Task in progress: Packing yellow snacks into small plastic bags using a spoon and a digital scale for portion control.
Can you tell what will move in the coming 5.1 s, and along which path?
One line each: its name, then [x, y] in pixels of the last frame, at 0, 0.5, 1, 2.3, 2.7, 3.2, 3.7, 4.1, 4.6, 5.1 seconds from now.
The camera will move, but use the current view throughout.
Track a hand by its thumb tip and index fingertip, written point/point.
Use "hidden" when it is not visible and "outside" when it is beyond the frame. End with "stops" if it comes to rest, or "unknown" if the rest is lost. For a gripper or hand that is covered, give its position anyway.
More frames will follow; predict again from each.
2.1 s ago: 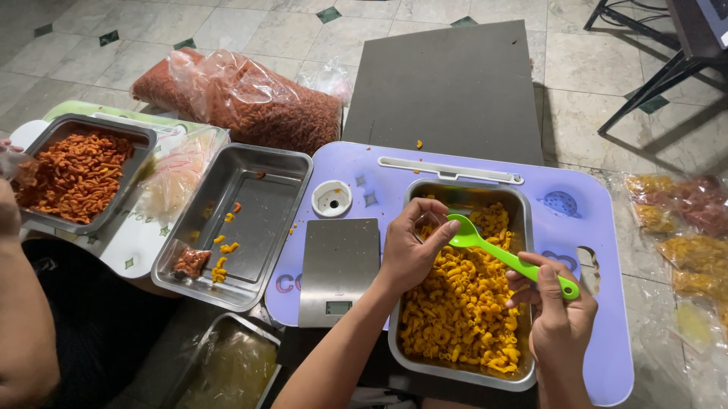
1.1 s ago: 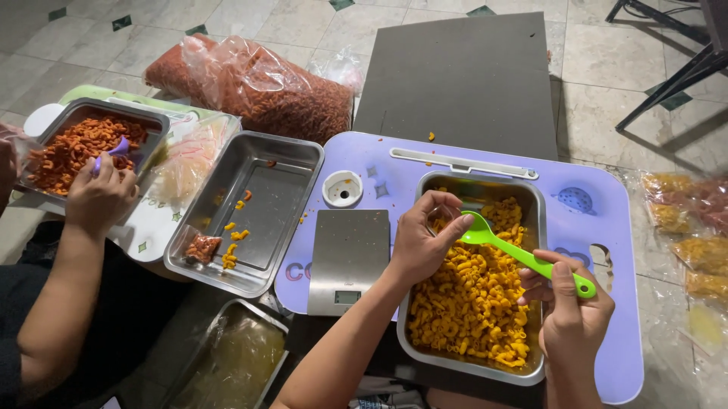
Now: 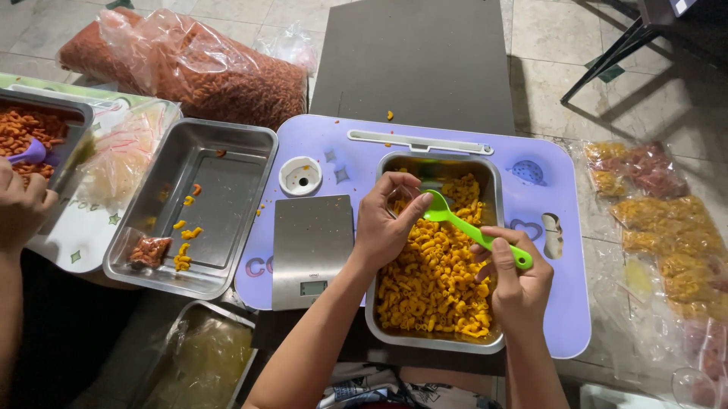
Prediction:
green plastic spoon: [470, 229] [502, 206] [480, 223] [499, 214] [480, 223] [477, 226] [474, 230] [490, 217] [471, 229] [482, 230]
left hand: [427, 196]/[419, 189] [433, 198]/[423, 191] [437, 203]/[424, 188] [430, 198]/[420, 189] [436, 201]/[422, 189] [429, 195]/[417, 183] [450, 222]/[426, 181] [441, 205]/[417, 176] [427, 196]/[408, 174] [431, 193]/[416, 173]
right hand: [499, 240]/[482, 233] [544, 252]/[529, 230] [509, 239]/[493, 228] [538, 261]/[524, 237] [519, 270]/[504, 244] [500, 240]/[485, 229] [512, 242]/[491, 232] [529, 250]/[512, 230] [489, 248]/[482, 232] [514, 234]/[497, 226]

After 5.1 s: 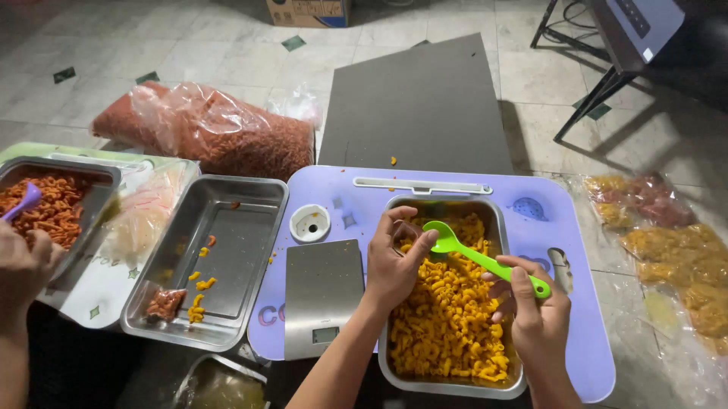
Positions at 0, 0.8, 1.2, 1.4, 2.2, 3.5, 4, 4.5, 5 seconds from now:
green plastic spoon: [482, 260] [483, 260] [484, 274] [481, 289] [512, 286] [506, 287] stops
small clear bag of yellow snacks: [406, 239] [416, 233] [424, 242] [424, 241] [427, 239] [424, 253] [418, 260] [424, 257] [434, 272]
left hand: [430, 226]/[415, 208] [446, 236]/[429, 214] [449, 240]/[439, 221] [447, 245]/[443, 218] [435, 247]/[435, 221] [436, 253]/[422, 267] [439, 259]/[432, 255] [443, 262]/[446, 239] [435, 263]/[449, 237]
right hand: [513, 263]/[497, 255] [527, 300]/[510, 276] [520, 316]/[507, 292] [522, 339]/[509, 313] [538, 313]/[528, 292] [529, 317]/[522, 298] [531, 315]/[523, 298] stops

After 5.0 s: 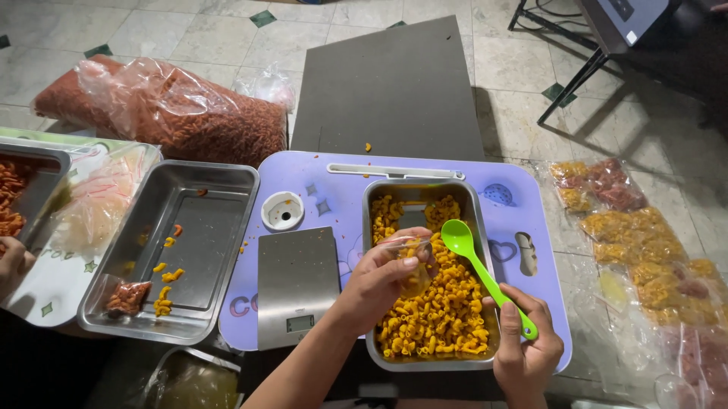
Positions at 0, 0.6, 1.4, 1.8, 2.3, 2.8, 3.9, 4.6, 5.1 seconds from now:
small clear bag of yellow snacks: [414, 268] [409, 268] [420, 303] [305, 274] [189, 314] [197, 313] stops
small empty clear zip bag: hidden hidden hidden hidden hidden hidden hidden [151, 405] [392, 331]
left hand: [415, 261]/[429, 235] [401, 248]/[428, 249] [405, 268]/[410, 266] [291, 265]/[293, 264] [197, 317]/[197, 313] [223, 306]/[215, 293] outside/[176, 407] outside/[162, 406] [365, 316]/[367, 320]
right hand: [510, 305]/[503, 290] [501, 304]/[513, 294] [500, 306]/[511, 299] [499, 303]/[509, 298] [495, 307]/[507, 298] [497, 314]/[510, 305] [495, 314]/[510, 308] [499, 318]/[516, 312] [508, 333]/[520, 318]

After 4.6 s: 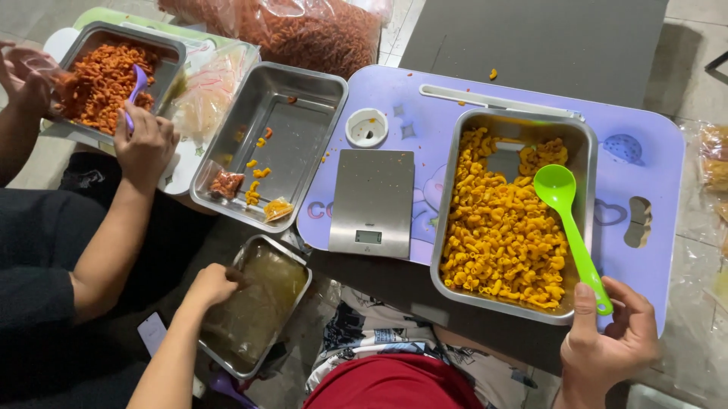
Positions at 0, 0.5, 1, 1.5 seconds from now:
small empty clear zip bag: [237, 277] [469, 265] [529, 287] [502, 294]
left hand: [233, 284]/[244, 280] [443, 244]/[443, 248] [526, 327]/[546, 252] [514, 285]/[501, 279]
right hand: [586, 283]/[609, 282] [601, 299]/[622, 287] [530, 288]/[535, 312] [520, 298]/[514, 298]

